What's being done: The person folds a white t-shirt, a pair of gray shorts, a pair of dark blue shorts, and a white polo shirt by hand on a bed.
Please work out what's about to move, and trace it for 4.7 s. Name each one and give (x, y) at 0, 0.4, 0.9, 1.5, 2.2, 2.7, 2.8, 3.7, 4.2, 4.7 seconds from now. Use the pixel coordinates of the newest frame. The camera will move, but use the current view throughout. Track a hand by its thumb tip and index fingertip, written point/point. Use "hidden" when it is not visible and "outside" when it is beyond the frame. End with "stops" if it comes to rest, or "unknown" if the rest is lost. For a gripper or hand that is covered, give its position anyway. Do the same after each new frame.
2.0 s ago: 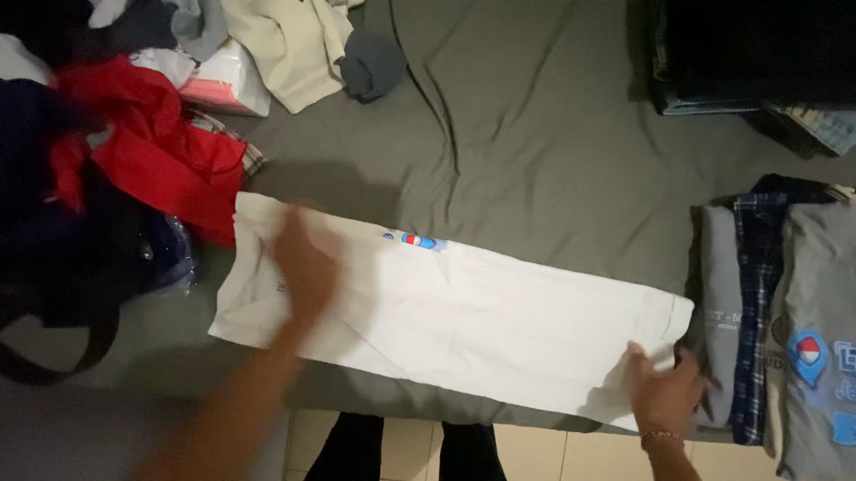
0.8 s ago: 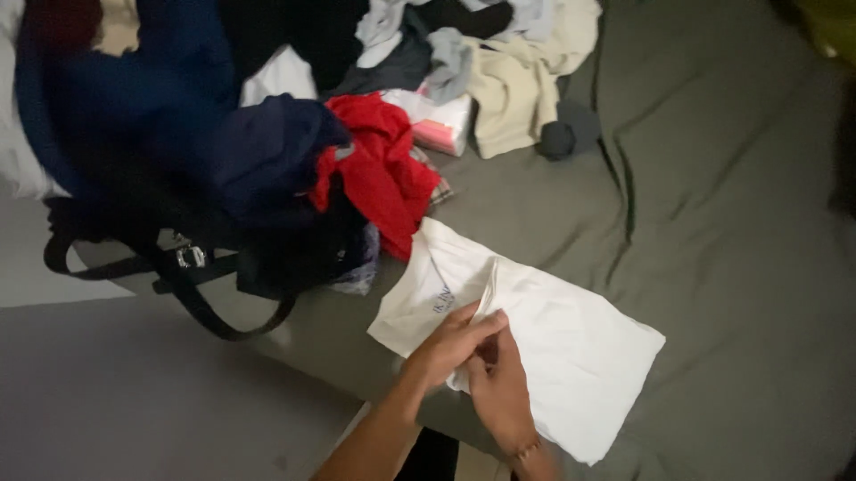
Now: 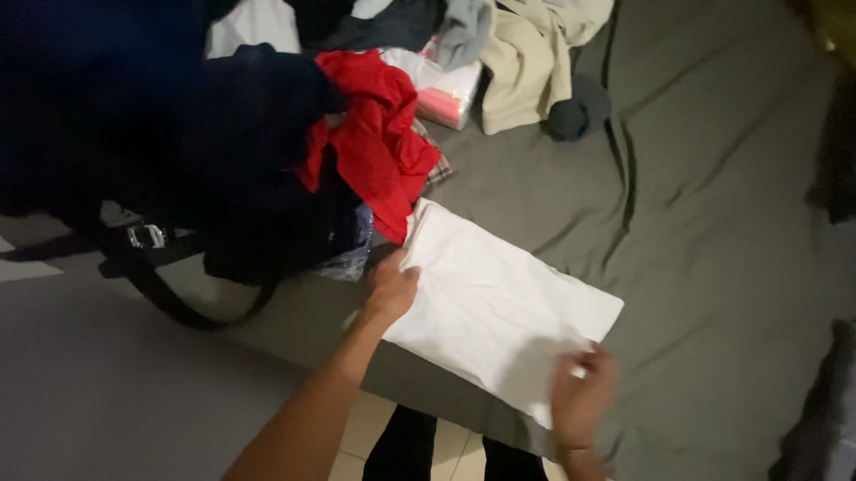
white printed t-shirt: (495, 307) (508, 331) (685, 367) (667, 386) outside outside outside outside outside outside
left hand: (417, 267)/(406, 251) (467, 287)/(464, 302) (599, 266)/(632, 290) (615, 427)/(618, 435) outside outside outside outside outside (447, 286)/(438, 273)
right hand: (555, 353)/(571, 341) (578, 364)/(567, 354) outside (671, 477)/(645, 458) outside outside outside outside outside (507, 284)/(515, 266)

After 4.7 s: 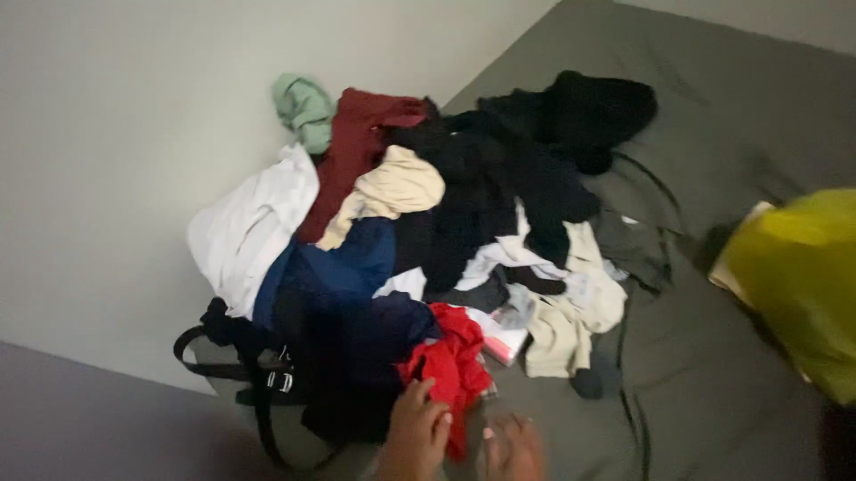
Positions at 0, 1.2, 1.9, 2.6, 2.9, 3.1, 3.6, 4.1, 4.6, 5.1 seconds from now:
gray shorts: (475, 294) (475, 294) (433, 295) (485, 377) outside outside outside outside hidden outside
dark blue shorts with white lining: (388, 334) (383, 336) (377, 329) (366, 357) stops
pink and white tissue pack: (499, 337) (456, 304) (472, 321) stops
left hand: (447, 418)/(442, 408) (395, 383)/(395, 359) (397, 339)/(405, 354) (477, 423)/(483, 416) outside outside outside outside unknown
right hand: (490, 433)/(497, 418) (465, 309)/(467, 302) (462, 337)/(455, 352) (529, 477)/outside (561, 444)/(528, 452) outside outside outside unknown

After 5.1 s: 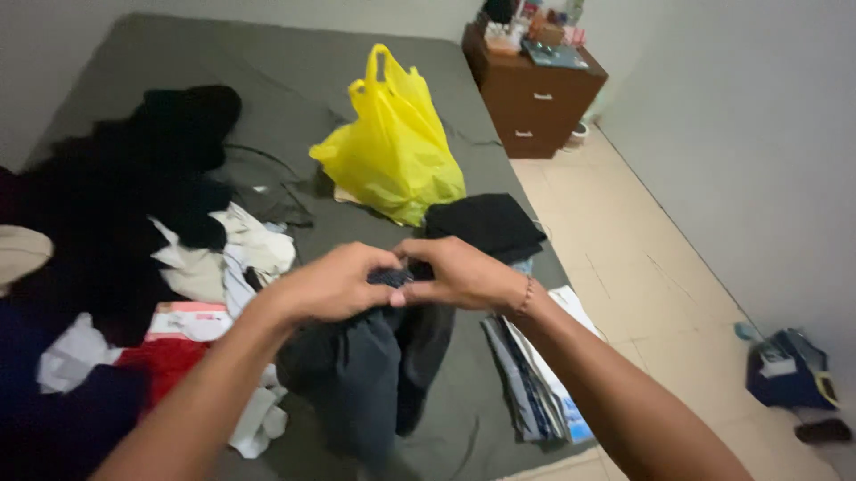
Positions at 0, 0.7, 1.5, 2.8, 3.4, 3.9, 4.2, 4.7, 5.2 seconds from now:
gray shorts: (381, 361) (419, 352) (416, 261) (413, 331) (402, 268) (390, 390) (390, 379) (392, 366) (383, 353)
left hand: (400, 301)/(399, 285) (399, 339)/(378, 331) (326, 223)/(295, 208) (292, 314)/(275, 305) (320, 298)/(326, 267) outside/(339, 478) (342, 438)/(335, 427) (348, 332)/(345, 326) (394, 363)/(394, 344)
right hand: (405, 298)/(400, 266) (466, 272)/(463, 258) (507, 221)/(539, 212) (515, 289)/(534, 287) (477, 289)/(479, 273) (459, 474)/(446, 452) (453, 425)/(450, 415) (439, 338)/(441, 338) (402, 348)/(403, 338)

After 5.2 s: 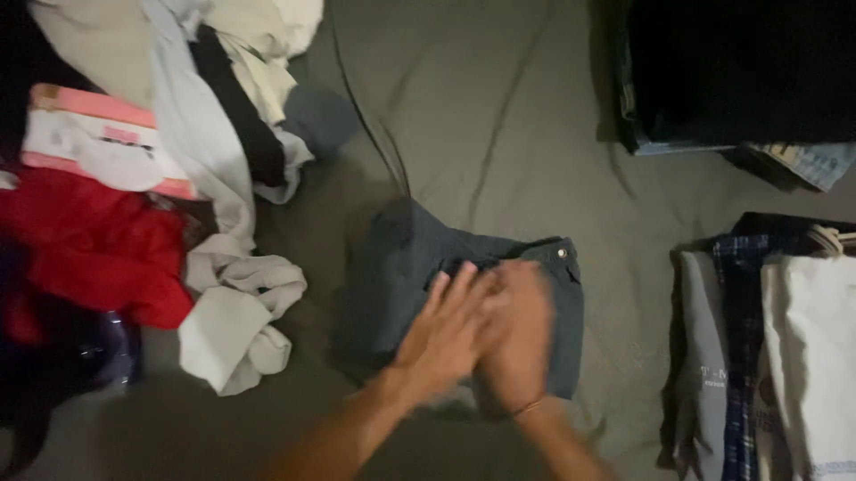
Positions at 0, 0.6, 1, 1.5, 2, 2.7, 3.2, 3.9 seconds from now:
gray shorts: (461, 307) (468, 319) (477, 310) (475, 297) (456, 291) (458, 308) (457, 317) (484, 370)
left hand: (481, 325)/(487, 284) (451, 350)/(444, 296) (421, 335)/(405, 283) (441, 271)/(433, 222) (474, 382)/(474, 337) (477, 413)/(466, 359) (422, 393)/(434, 392) (435, 334)/(451, 334)
right hand: (503, 299)/(508, 274) (458, 352)/(480, 310) (520, 357)/(543, 323) (529, 356)/(546, 314) (466, 354)/(437, 314) (461, 300)/(446, 261) (510, 299)/(517, 254) (566, 372)/(557, 355)

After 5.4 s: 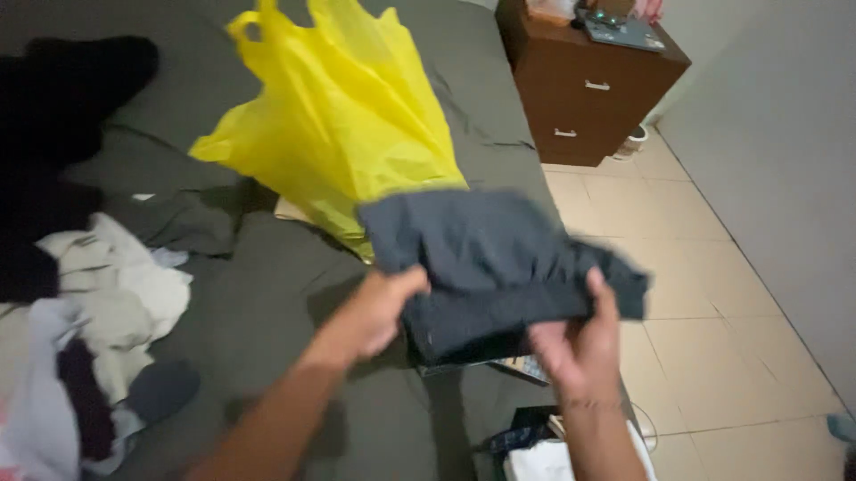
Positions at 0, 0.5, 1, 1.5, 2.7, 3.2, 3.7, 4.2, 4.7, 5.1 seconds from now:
gray shorts: (495, 267) (507, 283) (517, 268) stops
dark blue shorts with white lining: (7, 474) (7, 474) (7, 474) (7, 474) outside outside outside outside outside outside
light gray socks: (33, 401) (33, 401) (33, 401) (33, 401) outside outside stops
left hand: (424, 287)/(435, 279) (454, 315)/(439, 310) (379, 376)/(378, 373) outside outside outside outside outside outside outside
right hand: (587, 274)/(550, 250) (552, 309)/(534, 306) (397, 364)/(387, 366) outside outside outside outside/(42, 468) outside outside outside

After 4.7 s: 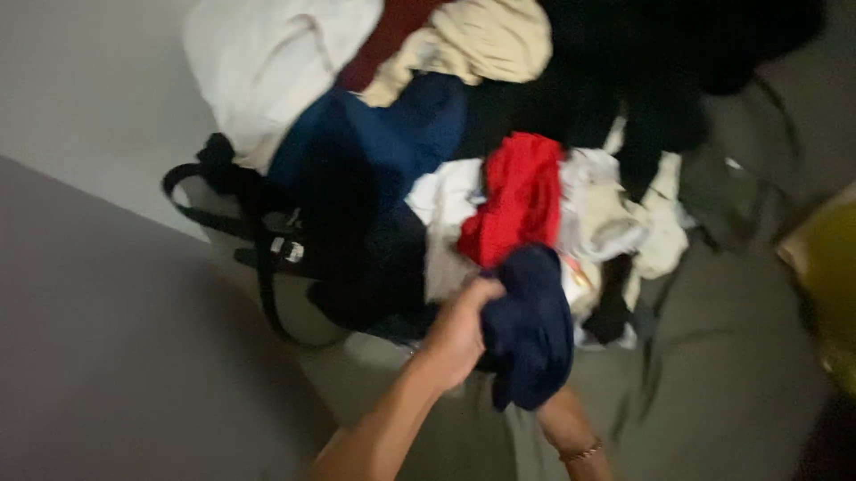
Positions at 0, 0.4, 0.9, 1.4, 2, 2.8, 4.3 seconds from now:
dark blue shorts with white lining: (524, 327) outside outside outside outside outside outside
left hand: (494, 284)/(507, 287) outside outside outside unknown
right hand: (525, 377)/(528, 364) outside outside outside outside outside outside

